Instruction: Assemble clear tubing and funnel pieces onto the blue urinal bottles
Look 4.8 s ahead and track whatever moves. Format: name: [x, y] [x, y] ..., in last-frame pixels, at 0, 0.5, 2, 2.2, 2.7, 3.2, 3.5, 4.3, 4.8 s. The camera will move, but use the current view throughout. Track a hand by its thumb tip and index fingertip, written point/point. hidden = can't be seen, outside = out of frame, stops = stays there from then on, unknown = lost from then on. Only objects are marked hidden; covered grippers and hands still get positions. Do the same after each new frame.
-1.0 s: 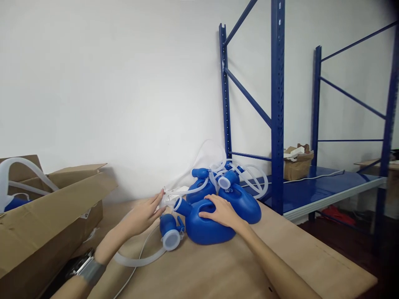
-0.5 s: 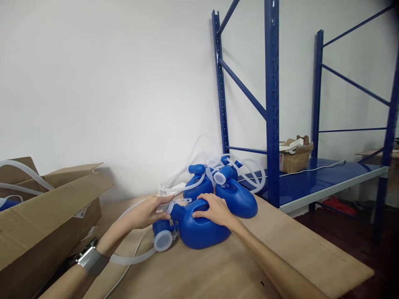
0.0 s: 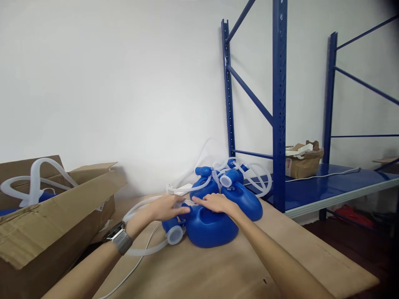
blue urinal bottle: [211, 227] [211, 228] [208, 226] [208, 226] [208, 222] [208, 231] [209, 233] [173, 201] [141, 203]
blue funnel with clear cap: [173, 228] [173, 228] [171, 223] [166, 219] [119, 213] [192, 209] [197, 198] [169, 166] [130, 181]
clear corrugated tube: [130, 216] [130, 216] [116, 237] [112, 239] [148, 170] [178, 150] [118, 167] [158, 129] [104, 155]
left hand: [189, 207]/[187, 204] [188, 204]/[184, 210] [179, 229]/[173, 214] [174, 224]/[170, 212] [115, 233]/[120, 214] [186, 229]/[199, 217] [193, 211]/[202, 202] [136, 254]/[146, 247] [138, 268]/[148, 260]
right hand: [193, 203]/[203, 208] [191, 208]/[208, 212] [193, 197]/[204, 203] [194, 197]/[204, 206] [197, 193]/[204, 200] [212, 200]/[205, 203] [211, 204]/[207, 207] [178, 184]/[176, 169] [140, 191]/[140, 183]

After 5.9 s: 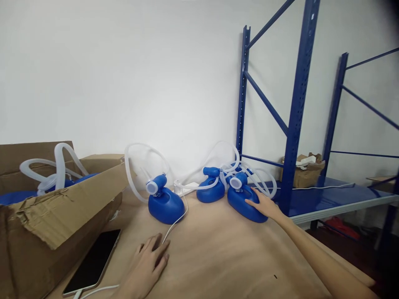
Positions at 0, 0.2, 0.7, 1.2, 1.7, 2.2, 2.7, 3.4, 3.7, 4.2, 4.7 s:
blue urinal bottle: [247, 203] [250, 209] [224, 252] [217, 246] [220, 243] [221, 247] [220, 243] [220, 241] [208, 247] [231, 242] [240, 241]
blue funnel with hook: [239, 180] [241, 183] [221, 201] [213, 199] [214, 199] [213, 200] [215, 200] [213, 203] [200, 208] [155, 198] [154, 204]
clear corrugated tube with connector: [253, 175] [257, 177] [243, 183] [237, 181] [228, 183] [227, 182] [226, 181] [228, 180] [224, 183] [192, 188] [188, 183]
round translucent cap: [236, 183] [236, 185] [205, 202] [197, 201] [188, 214] [175, 235] stops
white funnel rim ring: hidden hidden hidden [198, 201] [198, 200] [198, 201] [200, 201] [187, 222] stops
left hand: [165, 254]/[171, 240] [163, 252]/[167, 242] [194, 227]/[186, 201] [201, 204]/[197, 192] [190, 213]/[185, 206] [174, 231]/[180, 217] [210, 206]/[201, 211] [193, 220]/[191, 212] [194, 216]/[185, 202] [148, 198]/[148, 200] unknown
right hand: [246, 197]/[250, 186] [248, 203]/[252, 191] [217, 235]/[214, 223] [209, 214]/[208, 203] [203, 205]/[209, 191] [203, 205]/[208, 192] [202, 209]/[206, 195] [200, 214]/[204, 196] [192, 234]/[192, 193] [232, 225]/[219, 207] [214, 203]/[216, 205]

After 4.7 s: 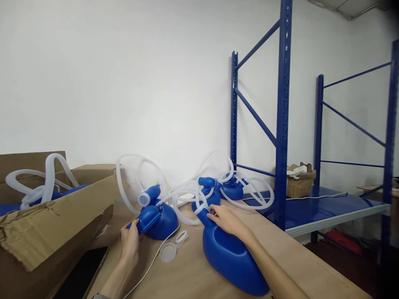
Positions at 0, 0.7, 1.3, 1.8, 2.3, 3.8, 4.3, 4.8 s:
blue urinal bottle: [234, 256] [239, 259] [236, 260] [245, 260] hidden hidden [244, 247] [245, 244]
blue funnel with hook: [144, 216] [142, 225] [142, 237] [142, 237] [142, 237] [142, 237] [142, 237] [146, 229]
clear corrugated tube with connector: [181, 193] [181, 198] [179, 196] [178, 197] [191, 206] stops
white bottle neck ring: hidden hidden hidden [206, 224] [212, 225] [193, 202] [188, 235] [187, 240]
right hand: [207, 214]/[209, 216] [206, 209]/[206, 210] [205, 240]/[202, 218] [214, 246]/[210, 229] unknown

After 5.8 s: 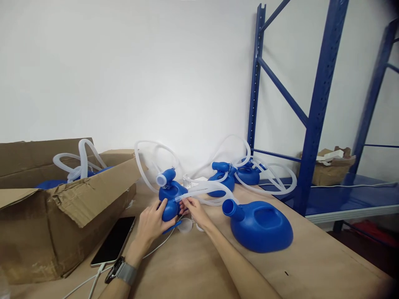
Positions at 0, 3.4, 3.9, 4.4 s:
blue urinal bottle: [261, 226] [261, 226] [261, 229] [265, 241]
blue funnel with hook: [170, 211] [149, 231] stops
clear corrugated tube with connector: [206, 190] [238, 206] stops
white bottle neck ring: [201, 226] hidden [206, 226] [215, 233]
left hand: [174, 214]/[167, 199] [211, 286]/[218, 265] [201, 229]/[201, 225] [211, 237]/[210, 238]
right hand: [183, 195]/[182, 203] outside/[195, 244] [251, 221]/[250, 203] [249, 228]/[252, 209]

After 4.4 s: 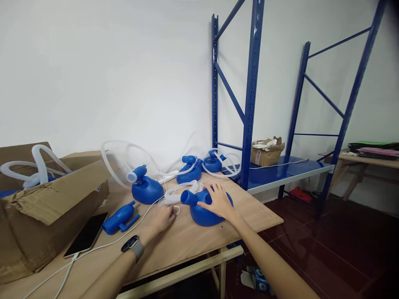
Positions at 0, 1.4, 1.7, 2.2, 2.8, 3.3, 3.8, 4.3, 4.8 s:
white bottle neck ring: [176, 210] [183, 200] [184, 199] [183, 199] [184, 198] [182, 204] [183, 203] [180, 203] [182, 195]
left hand: [175, 214]/[175, 216] [186, 202]/[185, 195] [185, 205]/[184, 196] [187, 205]/[184, 202] [188, 208]/[186, 195] [183, 176]/[193, 189] [181, 185]/[188, 187] [159, 211]/[164, 202] [164, 210]/[162, 203]
right hand: [199, 201]/[203, 189] [195, 204]/[200, 191] [195, 204]/[201, 191] [196, 204]/[200, 190] [194, 203]/[199, 191] [194, 206]/[199, 195] [193, 207]/[199, 195] [194, 204]/[199, 193] [196, 192]/[202, 191]

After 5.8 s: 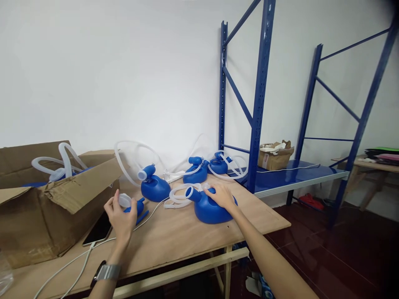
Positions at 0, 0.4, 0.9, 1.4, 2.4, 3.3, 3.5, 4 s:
blue funnel with hook: [136, 209] [126, 212] [129, 212] [129, 212] [130, 213] [132, 210] [137, 208] [142, 206]
round translucent cap: [125, 201] hidden hidden hidden [158, 213] stops
left hand: [135, 197]/[119, 188] [146, 212]/[148, 199] [164, 208]/[167, 203] [165, 205]/[167, 203] [134, 200]/[123, 198] [139, 211]/[127, 205] [141, 213]/[132, 203] [145, 217]/[146, 201]

